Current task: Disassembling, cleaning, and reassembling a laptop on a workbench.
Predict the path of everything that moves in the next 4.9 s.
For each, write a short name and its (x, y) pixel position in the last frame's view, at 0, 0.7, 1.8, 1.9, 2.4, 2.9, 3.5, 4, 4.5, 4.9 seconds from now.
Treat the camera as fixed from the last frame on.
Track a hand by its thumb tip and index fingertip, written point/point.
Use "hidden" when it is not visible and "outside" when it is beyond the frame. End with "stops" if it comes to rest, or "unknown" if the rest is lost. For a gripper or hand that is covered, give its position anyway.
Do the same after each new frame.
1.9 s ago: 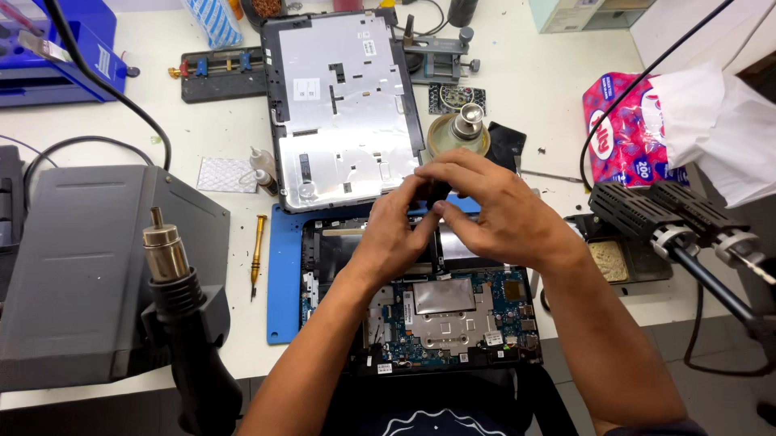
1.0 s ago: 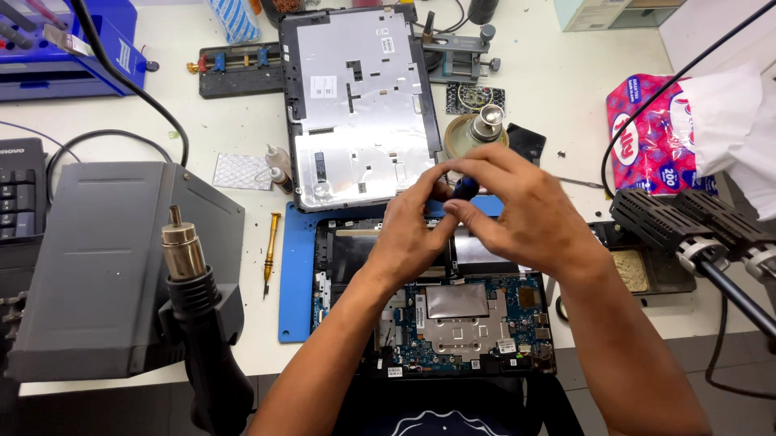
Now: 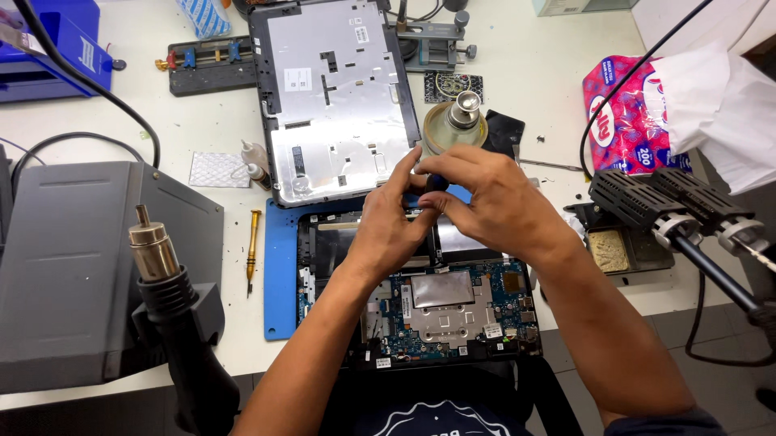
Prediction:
blue and black screwdriver: (434, 187) (433, 188) (476, 252) (473, 251) (469, 254) stops
left hand: (438, 204)/(420, 150) (431, 258)/(429, 253) (435, 253)/(436, 254) (430, 252)/(435, 254) (439, 256)/(435, 257) (434, 259)/(428, 254) (431, 257)/(427, 259) (433, 260)/(429, 261) stops
right hand: (427, 194)/(409, 169) (423, 193)/(409, 164) (469, 257)/(470, 259) (468, 259)/(467, 261) (461, 257)/(468, 262) (459, 258)/(466, 259) (458, 256)/(464, 258) (457, 258)/(461, 258) (458, 257)/(459, 258) (455, 259)/(455, 254)

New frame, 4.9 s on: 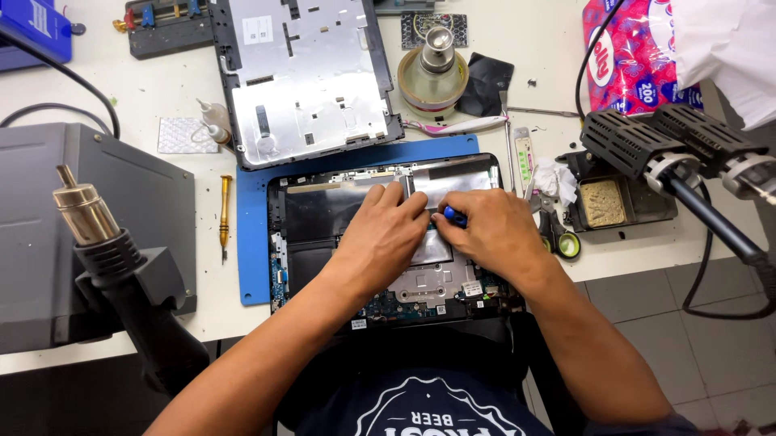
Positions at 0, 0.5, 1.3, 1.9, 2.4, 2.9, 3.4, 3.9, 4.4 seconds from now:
blue and black screwdriver: (452, 216) (453, 216) (454, 218) (449, 218) (451, 216) (452, 216) (451, 219) (448, 207) (454, 180)
left hand: (415, 227)/(415, 226) (409, 222)/(410, 228) (410, 223)/(408, 225) (405, 224)/(409, 224) (406, 226)/(411, 220) (414, 224)/(411, 226) (414, 227)/(416, 232) (394, 231)/(412, 214) (391, 231)/(400, 212)
right hand: (439, 219)/(440, 214) (440, 218)/(440, 216) (441, 219)/(440, 218) (433, 218)/(441, 219) (437, 220)/(441, 217) (437, 219)/(441, 216) (433, 223)/(442, 218) (426, 216)/(445, 211) (421, 187)/(418, 176)

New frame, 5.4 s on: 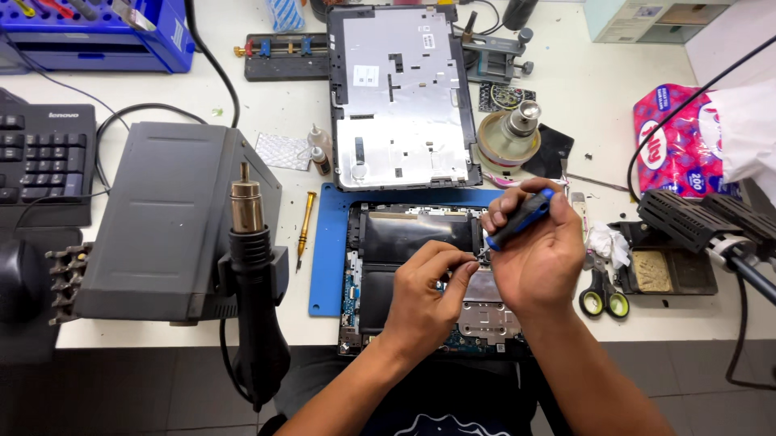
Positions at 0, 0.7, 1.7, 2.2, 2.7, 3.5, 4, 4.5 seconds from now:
blue and black screwdriver: (515, 223) (513, 236) (455, 239) (453, 239) (450, 232) (453, 218) stops
left hand: (473, 260)/(476, 259) (411, 252)/(423, 250) (373, 248)/(385, 245) (368, 248)/(385, 243) (356, 263)/(365, 224) (359, 236)/(349, 199) (349, 232)/(330, 200) (326, 238)/(316, 213)
right hand: (562, 195)/(529, 183) (555, 228)/(554, 209) (488, 251)/(503, 227) (488, 247)/(499, 224) (483, 229)/(491, 211) (479, 207)/(480, 190) (488, 199)/(486, 185) (479, 200)/(480, 187)

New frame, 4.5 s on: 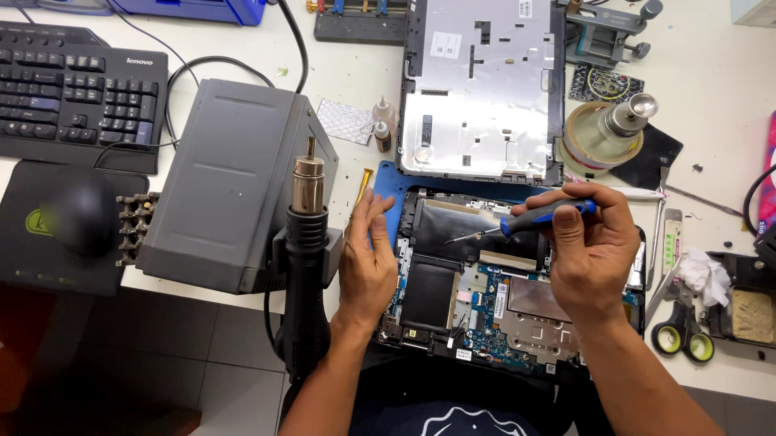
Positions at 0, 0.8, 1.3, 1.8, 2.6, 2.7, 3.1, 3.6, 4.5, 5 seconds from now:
blue and black screwdriver: (526, 222) (510, 218) (452, 237) (441, 238) hidden hidden hidden (461, 203) (470, 195) (436, 197)
left hand: (380, 220)/(372, 191) (398, 219)/(405, 225) (405, 220)/(412, 225) (409, 222)/(417, 224) (373, 237)/(374, 217) (378, 240)/(380, 222) (370, 236)/(378, 217) (399, 243)/(405, 230) (403, 247)/(406, 234) (403, 249)/(407, 234)
right hand: (563, 207)/(566, 191) (536, 207)/(545, 189) (422, 234)/(409, 229) (412, 228)/(407, 227) (415, 235)/(416, 229) (417, 236)/(419, 232) (423, 238)/(416, 236) (436, 201)/(428, 201) (474, 146)/(468, 169) (431, 156)/(438, 174)

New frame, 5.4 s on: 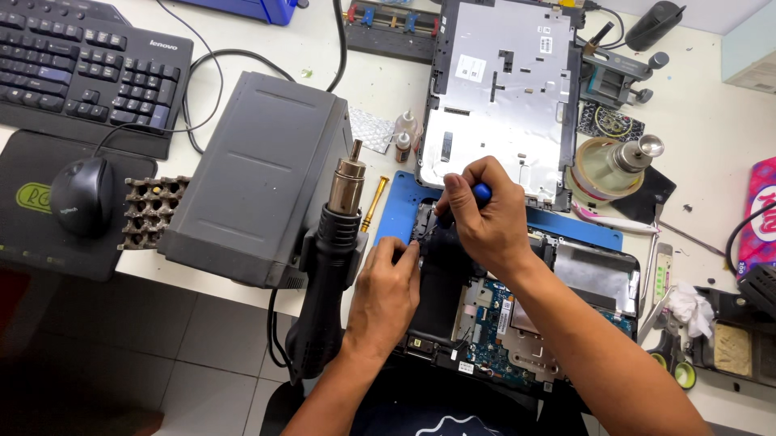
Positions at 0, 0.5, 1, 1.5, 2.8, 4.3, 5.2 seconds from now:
blue and black screwdriver: (456, 210) (450, 202) (441, 214) (431, 215) (442, 204) (432, 211) (427, 224)
left hand: (413, 260)/(418, 245) (413, 260)/(418, 244) (413, 259)/(419, 248) (409, 257)/(414, 248) (416, 240)/(420, 244) (407, 257)/(408, 226) (387, 269)/(404, 228)
right hand: (448, 176)/(452, 192) (434, 171)/(442, 186) (410, 204)/(430, 204) (415, 223)/(404, 192) (432, 214)/(425, 185) (428, 222)/(408, 197) (417, 231)/(424, 223)

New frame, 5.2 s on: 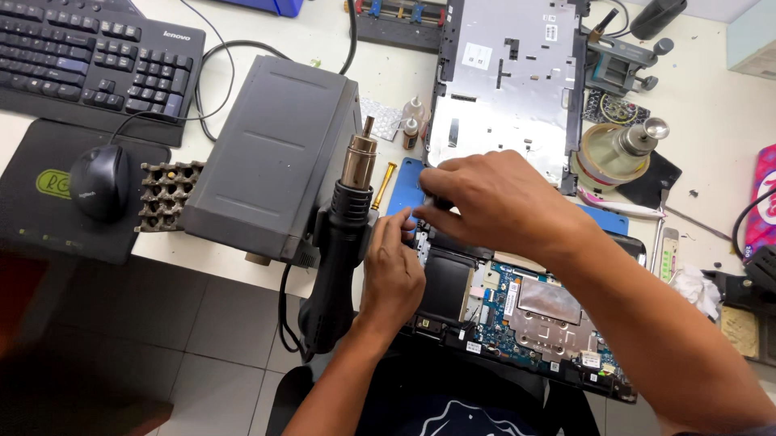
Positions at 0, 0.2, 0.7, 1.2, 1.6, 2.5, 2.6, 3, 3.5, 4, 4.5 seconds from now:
blue and black screwdriver: (436, 202) (435, 204) (433, 205) (436, 206) (436, 203) (527, 212) (531, 213) (560, 270) (562, 281) (572, 273) (570, 276)
left hand: (397, 250)/(413, 210) (396, 248)/(411, 213) (383, 229)/(381, 202) (395, 231)/(391, 202) (397, 230)/(393, 202) (478, 242)/(475, 217) (489, 243)/(481, 220) (522, 270)/(522, 264) (525, 268)/(524, 265) (479, 246)/(487, 255) (487, 257)/(493, 265)
right hand: (427, 210)/(434, 202) (425, 211)/(420, 201) (434, 215)/(412, 198) (433, 218)/(411, 196) (436, 215)/(420, 202) (521, 206)/(531, 200) (522, 207)/(534, 204) (564, 263)/(571, 269) (568, 279)/(573, 276) (588, 268)/(588, 272) (589, 266)/(588, 271)

